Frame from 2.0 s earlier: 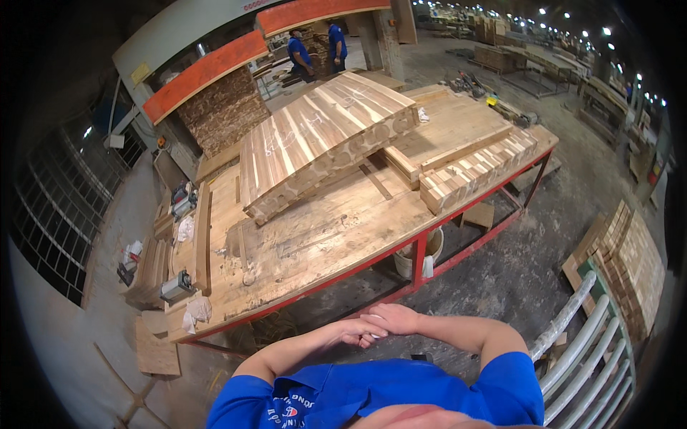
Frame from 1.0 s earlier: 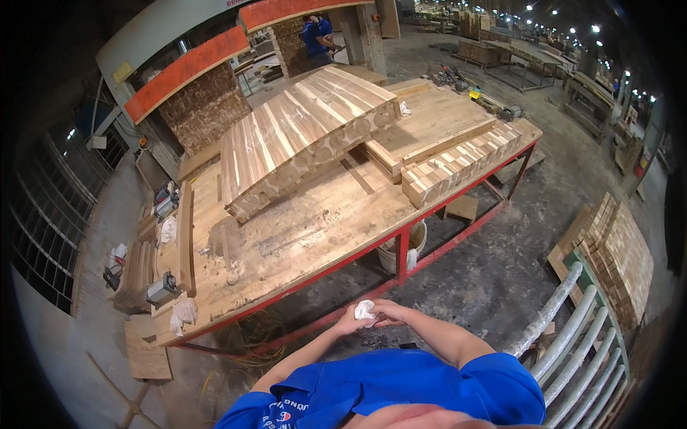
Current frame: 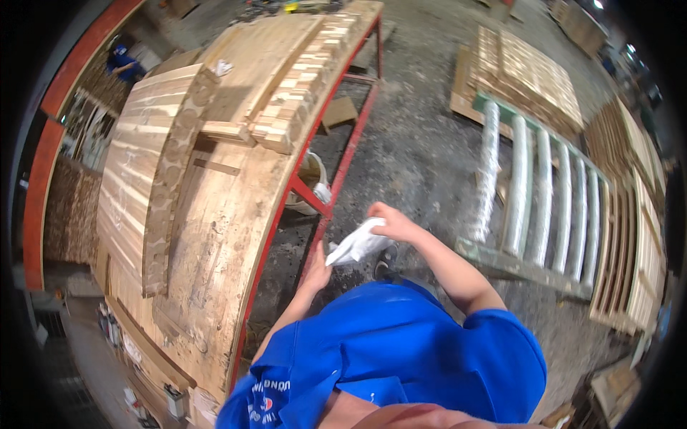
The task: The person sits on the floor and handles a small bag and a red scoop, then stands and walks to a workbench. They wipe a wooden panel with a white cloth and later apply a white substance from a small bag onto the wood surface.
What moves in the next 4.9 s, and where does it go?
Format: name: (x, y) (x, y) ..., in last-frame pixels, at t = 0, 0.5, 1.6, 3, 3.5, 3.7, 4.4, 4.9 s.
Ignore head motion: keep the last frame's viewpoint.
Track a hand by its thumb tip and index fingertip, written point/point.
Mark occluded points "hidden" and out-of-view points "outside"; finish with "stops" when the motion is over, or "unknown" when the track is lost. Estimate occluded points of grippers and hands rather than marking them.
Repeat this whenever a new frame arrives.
white wiping cloth: (359, 243) (405, 187) (450, 54) outside outside outside outside outside
left hand: (330, 259)/(321, 240) (374, 198)/(371, 192) (452, 47)/(453, 49) outside outside outside outside outside
right hand: (373, 231)/(371, 216) (438, 168)/(435, 157) (444, 66)/(445, 67) outside outside outside outside outside

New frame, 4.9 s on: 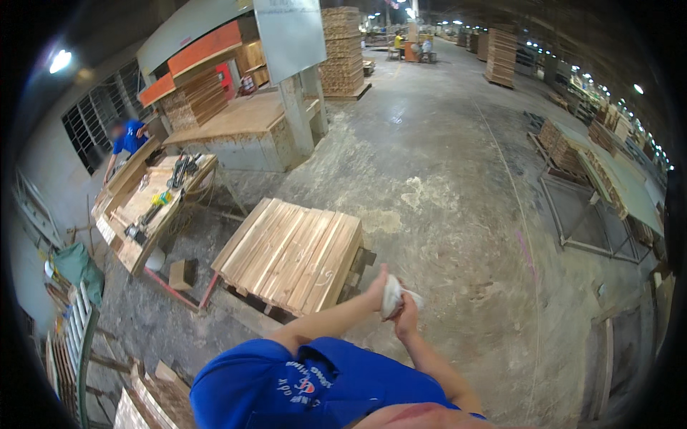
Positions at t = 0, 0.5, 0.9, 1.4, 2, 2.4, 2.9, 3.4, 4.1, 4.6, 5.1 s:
white wiping cloth: (394, 297) (334, 367) (227, 401) (158, 406) (130, 340) (118, 335) (91, 316) (84, 292) (82, 280) (85, 253) (88, 253)
left hand: (384, 263)/(402, 280) (314, 357)/(320, 354) (224, 381)/(239, 377) (194, 409)/(184, 403) (147, 346)/(145, 342) (138, 343)/(144, 342) (106, 321)/(114, 318) (91, 304)/(95, 299) (91, 283)/(95, 285) (93, 257)/(96, 259) (99, 259)/(103, 265)
right hand: (402, 296)/(394, 291) (337, 364)/(333, 353) (235, 385)/(234, 386) (176, 400)/(181, 403) (149, 337)/(154, 343) (137, 339)/(144, 343) (111, 321)/(112, 329) (92, 302)/(94, 302) (86, 279)/(91, 283) (92, 257)/(95, 263) (103, 263)/(105, 263)

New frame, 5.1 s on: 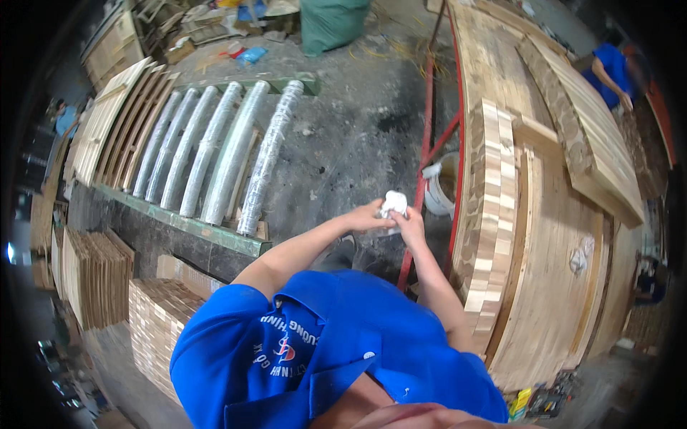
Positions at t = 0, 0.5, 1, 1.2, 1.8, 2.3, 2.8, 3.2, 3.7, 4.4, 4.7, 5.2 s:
white wiping cloth: (394, 207) (415, 194) (431, 159) stops
left hand: (396, 222)/(386, 205) (328, 206)/(325, 197) (315, 185)/(311, 181) (335, 169)/(331, 167) (343, 87)/(349, 91) (337, 66)/(336, 73) (314, 52)/(310, 62) (259, 55)/(260, 65) (224, 53)/(227, 61) (180, 59)/(182, 66) (180, 48)/(179, 53) (252, 9)/(253, 11)
right hand: (390, 213)/(394, 208) (420, 199)/(424, 189) (431, 182)/(432, 188) (421, 171)/(423, 171) (403, 100)/(404, 102) (409, 75)/(410, 78) (358, 28)/(358, 30) (300, 23)/(301, 26) (284, 23)/(286, 25) (225, 32)/(228, 33) (239, 26)/(241, 27) (262, 56)/(264, 60)

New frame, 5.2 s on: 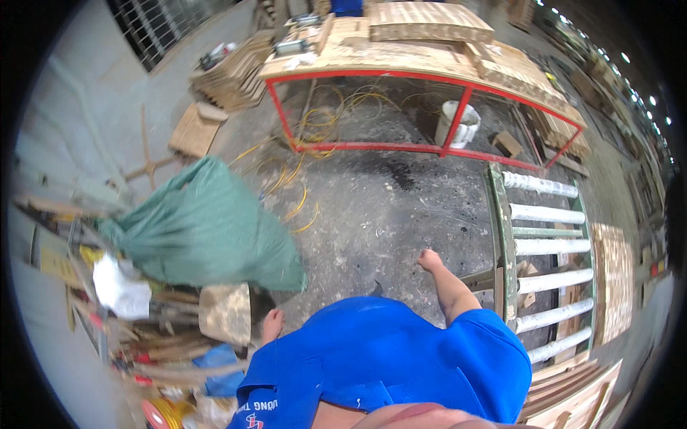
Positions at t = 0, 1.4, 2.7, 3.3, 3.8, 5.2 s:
left hand: (285, 308)/(285, 309) (446, 140)/(443, 141) (491, 73)/(486, 74) (484, 71)/(477, 71) (483, 69)/(478, 71) (513, 85)/(511, 72)
right hand: (416, 259)/(419, 258) (452, 238)/(448, 247) (530, 125)/(528, 127) (563, 100)/(567, 101) (569, 101)/(570, 105) (552, 89)/(552, 93)

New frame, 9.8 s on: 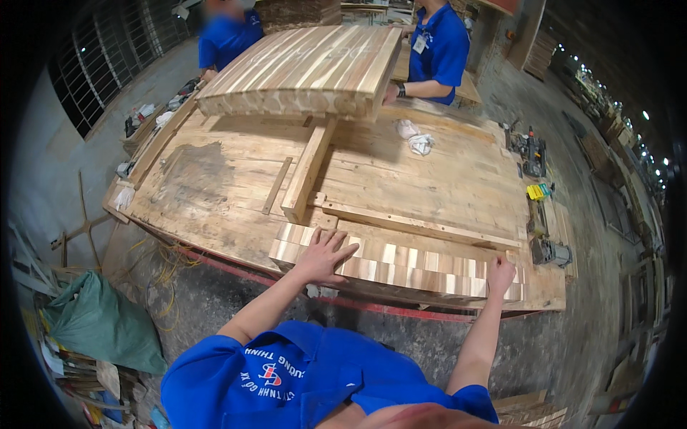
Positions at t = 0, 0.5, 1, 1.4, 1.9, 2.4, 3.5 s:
pinkish-white crumpled rag: (124, 197) (124, 197) (124, 197) (124, 197) (124, 197) (124, 197) (120, 184)
left hand: (344, 280)/(358, 244) (342, 279)/(357, 244) (349, 278)/(355, 244) (349, 280)/(353, 245) (239, 223)/(239, 225) (128, 220)/(131, 222) (124, 182)/(123, 185)
right hand: (497, 257)/(496, 259) (496, 256)/(496, 258) (497, 255)/(499, 257) (496, 255)/(498, 254) (485, 241)/(489, 245) (367, 224)/(373, 226) (351, 242)/(358, 236)

